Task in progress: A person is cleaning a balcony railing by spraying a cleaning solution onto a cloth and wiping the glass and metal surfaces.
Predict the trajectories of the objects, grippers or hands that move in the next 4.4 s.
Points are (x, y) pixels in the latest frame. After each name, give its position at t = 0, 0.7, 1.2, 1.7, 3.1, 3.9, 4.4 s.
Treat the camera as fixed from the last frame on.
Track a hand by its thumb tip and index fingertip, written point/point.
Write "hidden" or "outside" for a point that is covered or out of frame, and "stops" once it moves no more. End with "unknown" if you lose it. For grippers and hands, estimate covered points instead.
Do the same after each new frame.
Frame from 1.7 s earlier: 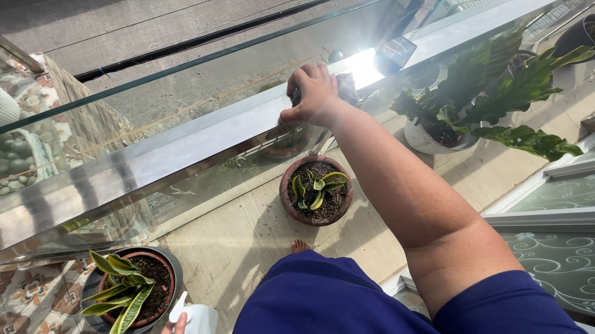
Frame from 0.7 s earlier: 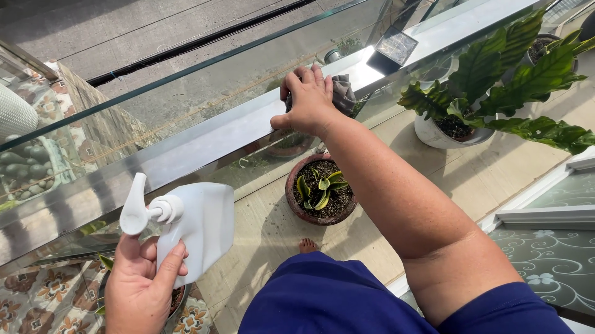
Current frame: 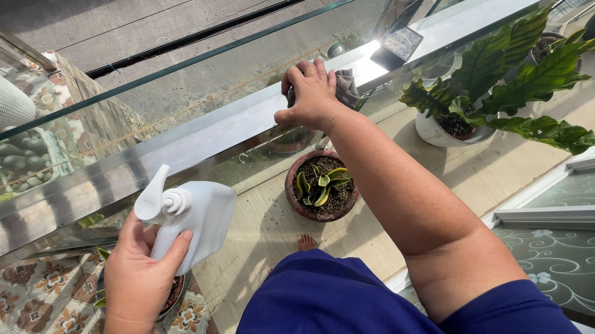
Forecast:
white pump bottle: (195, 221) (199, 208) (199, 208) stops
gray cleaning cloth: (341, 89) (342, 88) (342, 88) (342, 88) (342, 88) (320, 93) (263, 128)
left hand: (185, 236)/(152, 197) (183, 216)/(162, 170) (182, 214)/(160, 166) stops
right hand: (281, 117)/(286, 94) (276, 125)/(286, 95) (284, 118)/(286, 94) (275, 121)/(285, 92) (281, 118)/(286, 93) (300, 106)/(311, 71) (236, 156)/(213, 149)

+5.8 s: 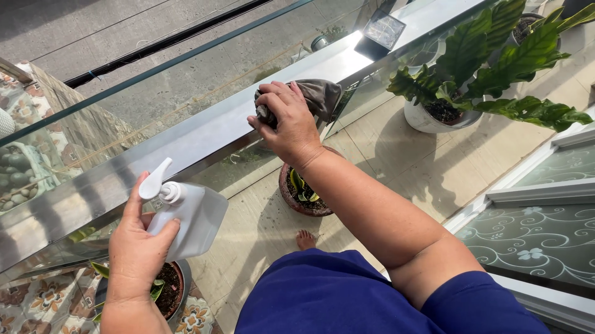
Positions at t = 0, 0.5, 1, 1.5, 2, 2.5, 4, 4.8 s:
white pump bottle: (191, 218) (210, 218) (205, 243) (232, 267) (251, 274) (286, 237) (367, 167) (388, 150)
gray cleaning cloth: (309, 99) (308, 75) (268, 187) (265, 233) (271, 259) (305, 228) (430, 83) outside
left hand: (171, 224)/(145, 173) (197, 235)/(176, 192) (205, 255)/(198, 228) (245, 272)/(234, 255) (261, 266)/(254, 277) (294, 224)/(279, 235) (366, 141)/(356, 157) (373, 135)/(365, 149)
right hand: (249, 119)/(259, 108) (294, 86)/(298, 68) (257, 162)/(255, 167) (250, 214)/(254, 213) (255, 240)/(260, 242) (295, 205)/(297, 205) (454, 53)/(437, 60) outside

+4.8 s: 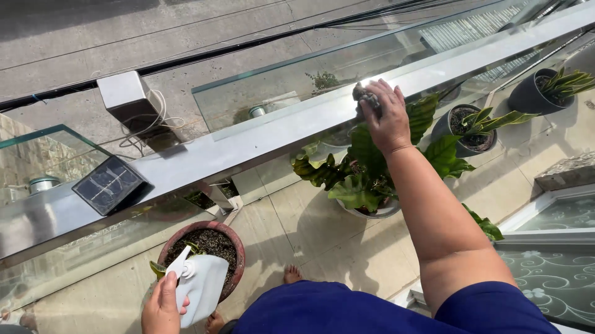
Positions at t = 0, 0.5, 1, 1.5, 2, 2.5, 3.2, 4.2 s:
white pump bottle: (200, 286) (232, 273) (250, 210) (235, 228) (232, 245) (219, 238) (219, 237) (219, 232)
gray cleaning cloth: (366, 98) (247, 146) (400, 82) (271, 160) (426, 87) (310, 116) (323, 114) (324, 114)
left hand: (168, 273)/(178, 278) (208, 258)/(210, 263) (253, 223)/(228, 181) (237, 232)/(204, 195) (231, 250)/(201, 220) (220, 248)/(195, 212) (224, 247)/(206, 209) (222, 241)/(204, 204)
right hand: (362, 102)/(364, 88) (200, 178)/(193, 156) (393, 83)/(394, 68) (277, 171)/(241, 180) (424, 97)/(431, 79) (271, 146)/(270, 135) (268, 149)/(281, 120) (265, 155)/(279, 120)

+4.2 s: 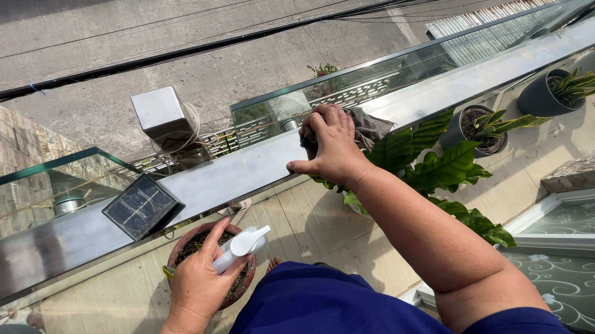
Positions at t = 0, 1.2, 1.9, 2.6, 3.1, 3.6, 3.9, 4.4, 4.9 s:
white pump bottle: (242, 249) (257, 214) (254, 217) (339, 185) (342, 181) (355, 180) (353, 183) (356, 178) (373, 172)
gray cleaning cloth: (355, 128) (372, 115) (456, 89) (487, 65) outside (486, 18) outside (484, 17) (491, 18)
left hand: (245, 258)/(226, 219) (259, 223)/(237, 175) (254, 227)/(227, 179) (332, 192)/(303, 152) (334, 185)/(302, 146) (343, 181)/(315, 139) (342, 178)/(309, 139) (342, 181)/(320, 136) (366, 172)/(339, 127)
right hand: (291, 169)/(306, 132) (360, 131)/(353, 120) (447, 93)/(444, 84) (483, 75)/(476, 66) outside (463, 66)/(474, 24) (534, 15)/outside (482, 31)/(476, 18) (490, 29)/(484, 20)

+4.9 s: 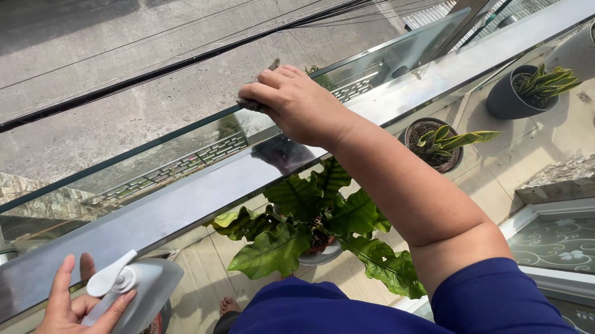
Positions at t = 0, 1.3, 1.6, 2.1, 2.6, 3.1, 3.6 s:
white pump bottle: (139, 295) (214, 249) (218, 249) (209, 239) (183, 285) outside outside
gray cleaning cloth: (258, 93) (327, 68) (424, 24) (381, 35) (160, 135) outside outside
left hand: (127, 298)/(66, 253) (192, 269)/(189, 220) (203, 251)/(192, 215) (208, 235)/(196, 205) (165, 280)/(164, 258) outside outside
right hand: (265, 104)/(243, 98) (306, 93)/(293, 80) (417, 45)/(414, 25) (371, 55)/(364, 36) (138, 175)/(93, 158) outside outside

